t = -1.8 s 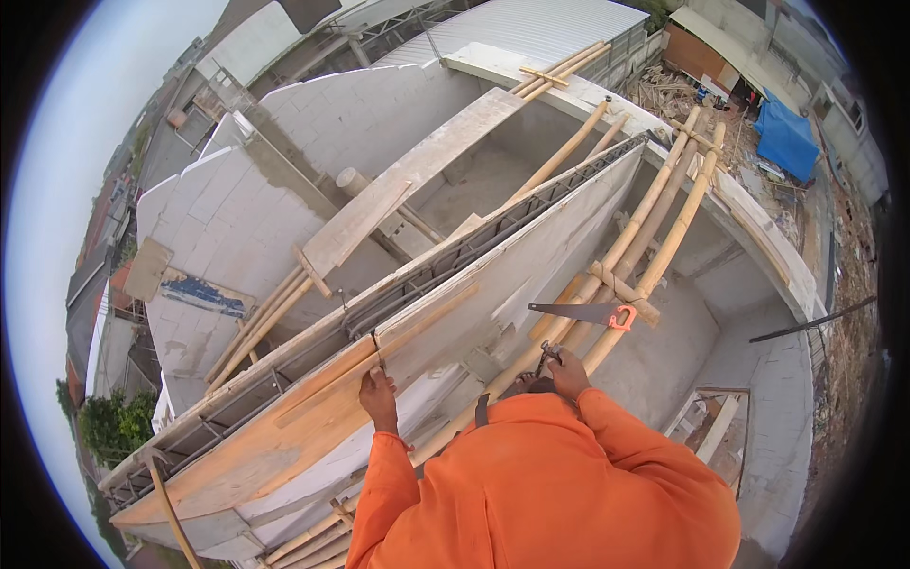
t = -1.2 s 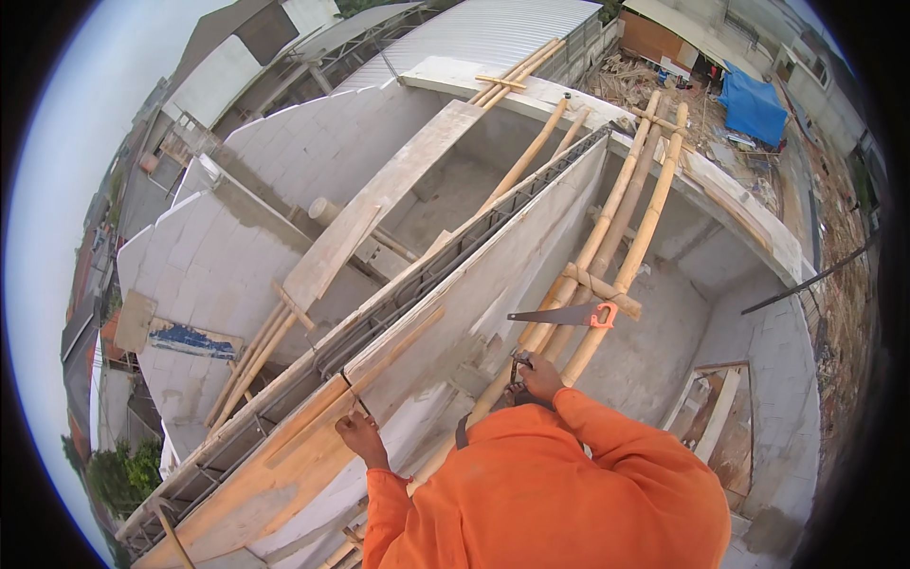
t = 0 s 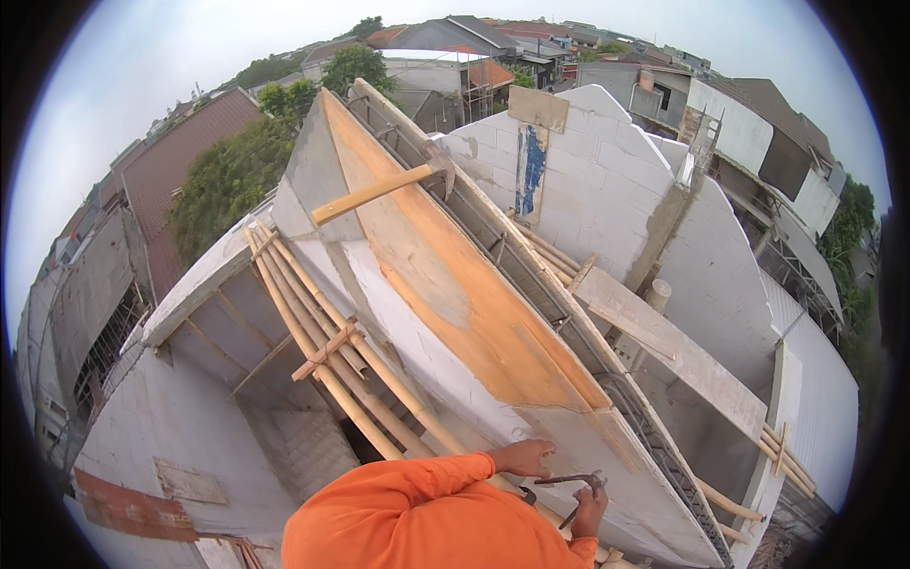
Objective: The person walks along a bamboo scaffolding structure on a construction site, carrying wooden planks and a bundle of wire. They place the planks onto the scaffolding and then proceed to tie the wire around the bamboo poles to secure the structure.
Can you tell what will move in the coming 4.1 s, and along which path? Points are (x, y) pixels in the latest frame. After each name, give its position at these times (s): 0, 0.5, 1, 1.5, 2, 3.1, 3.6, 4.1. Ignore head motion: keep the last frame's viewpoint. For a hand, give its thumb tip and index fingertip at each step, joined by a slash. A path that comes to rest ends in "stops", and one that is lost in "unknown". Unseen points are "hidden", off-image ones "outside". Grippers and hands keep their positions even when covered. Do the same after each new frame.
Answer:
metal pincers: (582, 486) (559, 419) (519, 355) (507, 368) (399, 448) (405, 439) (504, 372) (572, 307)
left hand: (549, 472)/(551, 451) (546, 455)/(544, 453) (519, 380)/(513, 372) (502, 380)/(498, 369) (391, 463)/(389, 464) (396, 455)/(389, 453) (489, 386)/(488, 364) (550, 319)/(543, 293)
right hand: (585, 490)/(582, 487) (574, 418)/(558, 407) (577, 424)/(574, 416) (572, 344)/(588, 319) (539, 323)/(560, 287) (526, 323)/(558, 292) (494, 496)/(503, 491) (525, 554)/(528, 554)

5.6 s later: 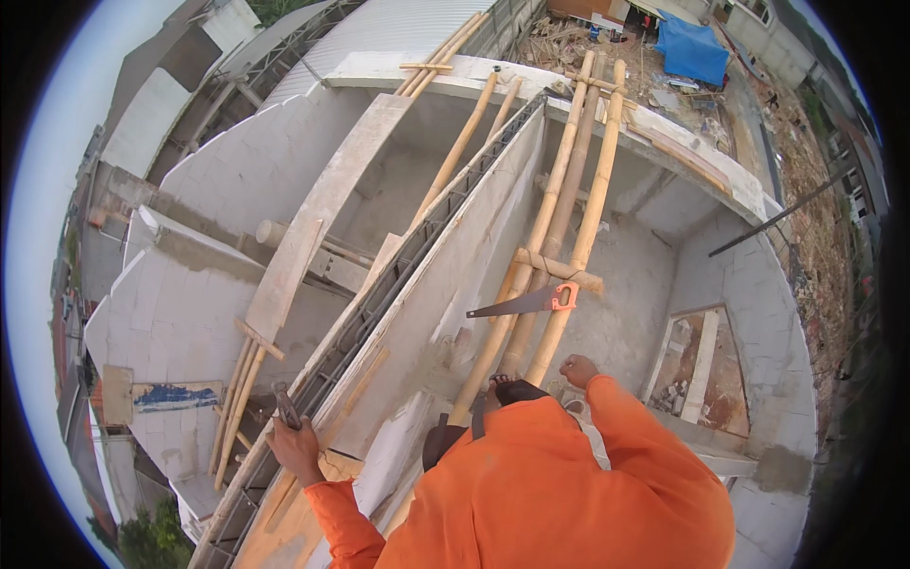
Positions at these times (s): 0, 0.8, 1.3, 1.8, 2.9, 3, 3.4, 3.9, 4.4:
metal pincers: (286, 407) (287, 415) (285, 422) (286, 425) (274, 441) (276, 449) (272, 454) (267, 458) (261, 459)
left hand: (303, 422)/(288, 426) (302, 432)/(288, 432) (301, 434)/(286, 436) (303, 439)/(285, 439) (294, 453)/(272, 454) (295, 459)/(272, 460) (287, 463)/(265, 461) (283, 470)/(259, 467) (281, 469)/(259, 466)
right hand: (560, 372)/(563, 369) (595, 357)/(596, 359) (605, 303)/(607, 306) (605, 266)/(608, 268) (592, 237)/(594, 238) (593, 241)/(596, 242) (598, 240)/(600, 242) (592, 236)/(595, 237) (594, 232)/(596, 234)

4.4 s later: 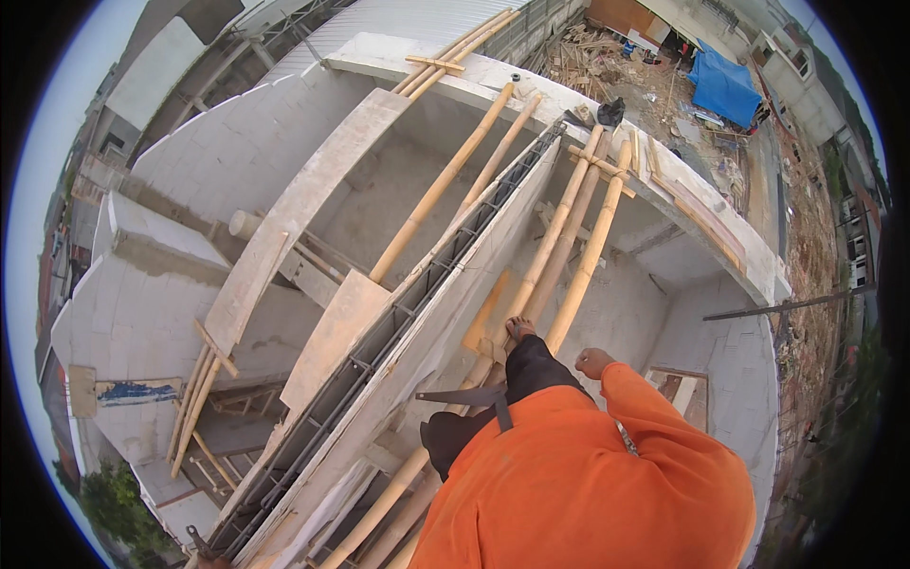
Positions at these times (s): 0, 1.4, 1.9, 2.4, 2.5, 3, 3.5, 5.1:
metal pincers: (199, 542) (356, 354) (360, 351) (475, 256) (488, 247) (509, 212) hidden (610, 86)
left hand: (216, 554)/(198, 545) (368, 370)/(354, 370) (367, 370)/(355, 367) (484, 272)/(474, 273) (496, 263)/(485, 262) (518, 224)/(504, 228) (541, 182)/(528, 187) (610, 86)/(604, 85)
right hand: (577, 367)/(579, 367) (637, 307)/(637, 311) (637, 303)/(638, 306) (647, 247)/(646, 252) (645, 253)/(644, 258) (656, 210)/(656, 217) (656, 205)/(654, 210) (665, 159)/(663, 163)

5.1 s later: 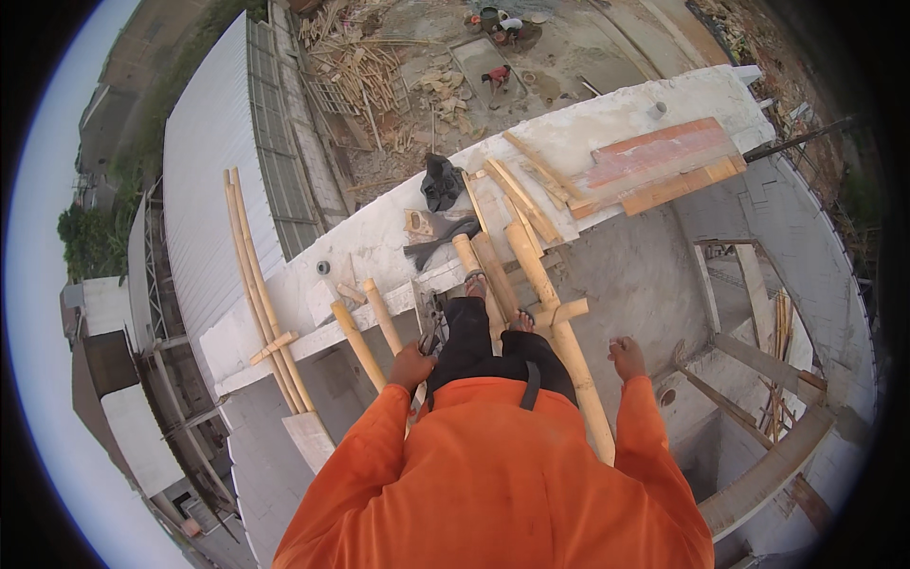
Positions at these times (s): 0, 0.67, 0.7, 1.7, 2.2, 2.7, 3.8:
metal pincers: (428, 343) (558, 311) (557, 310) hidden hidden (561, 296) (596, 282)
bundle of thin wooden planks: (522, 201) (522, 201) (522, 201) (529, 208) (522, 212) (551, 233) (589, 262)
left hand: (433, 359)/(421, 351) (535, 322)/(544, 302) (533, 322)/(544, 301) (518, 208)/(533, 200) (516, 213)/(520, 209) (539, 253)/(541, 238) (471, 238)/(465, 237)
right hand: (612, 345)/(611, 343) (563, 301)/(552, 300) (566, 302)/(553, 304) (514, 375)/(522, 390) (514, 382)/(523, 396) (560, 286)/(558, 300) (578, 298)/(587, 288)

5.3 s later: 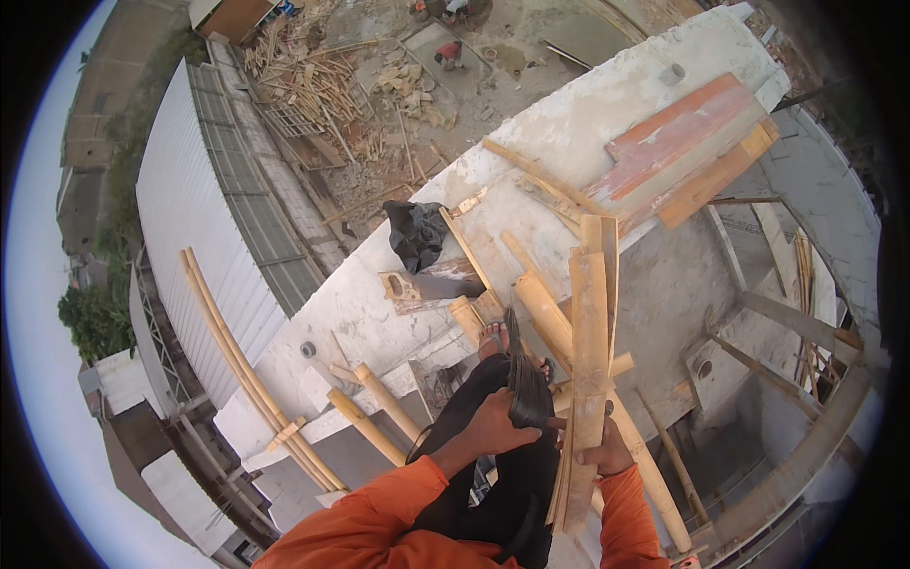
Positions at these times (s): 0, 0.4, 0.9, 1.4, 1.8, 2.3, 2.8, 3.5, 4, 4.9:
bundle of thin wooden planks: (589, 363) (643, 357) (700, 363) (703, 356) (699, 367) (695, 398) (634, 411) (630, 492) (680, 527) outside
bundle of dark tie wire: (526, 384) (580, 379) (590, 327) (609, 321) (609, 334) (622, 380) hidden hidden hidden hidden
black plastic bag: (415, 233) (415, 233) (415, 233) (419, 226) (416, 234) (383, 283) (490, 396) (640, 489) (603, 466) (614, 419)
left hand: (537, 433)/(526, 400) (576, 439)/(579, 405) (423, 274)/(417, 271) (425, 226)/(422, 229) (396, 251)/(397, 255) (356, 303)/(357, 309) (458, 423)/(465, 415) (582, 447)/(590, 467) (571, 416)/(564, 422) (552, 398)/(549, 373)
right hand: (581, 461)/(570, 421) (606, 452)/(607, 416) (651, 424)/(670, 386) (665, 404)/(683, 382) (663, 421)/(679, 396) (652, 460)/(669, 429) (595, 514)/(618, 473) outside/(604, 526) outside/(615, 568) outside

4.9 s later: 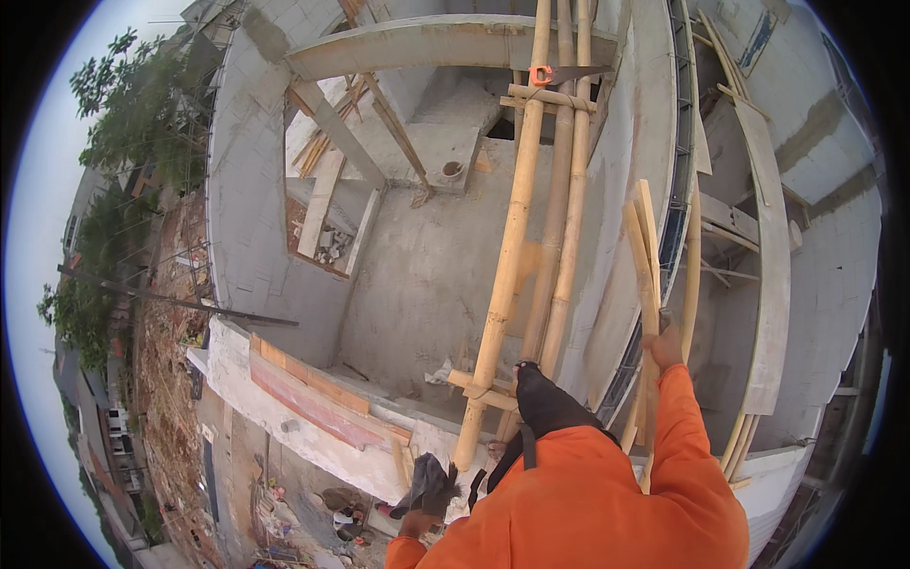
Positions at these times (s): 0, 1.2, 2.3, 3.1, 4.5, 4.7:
metal pincers: (665, 320) (747, 190) (729, 65) outside outside outside
bundle of thin wooden planks: (648, 306) (733, 178) (716, 56) outside outside outside
black plastic bag: (428, 486) (447, 373) (476, 258) (494, 142) (505, 49) (503, 40)
left hand: (441, 515)/(437, 515) (462, 400)/(453, 406) (483, 280)/(472, 288) (511, 148)/(498, 159) (513, 37)/(502, 47) (512, 25)/(501, 35)
right hand: (645, 341)/(653, 315) (728, 198)/(731, 184) (712, 67)/(716, 63) outside outside outside

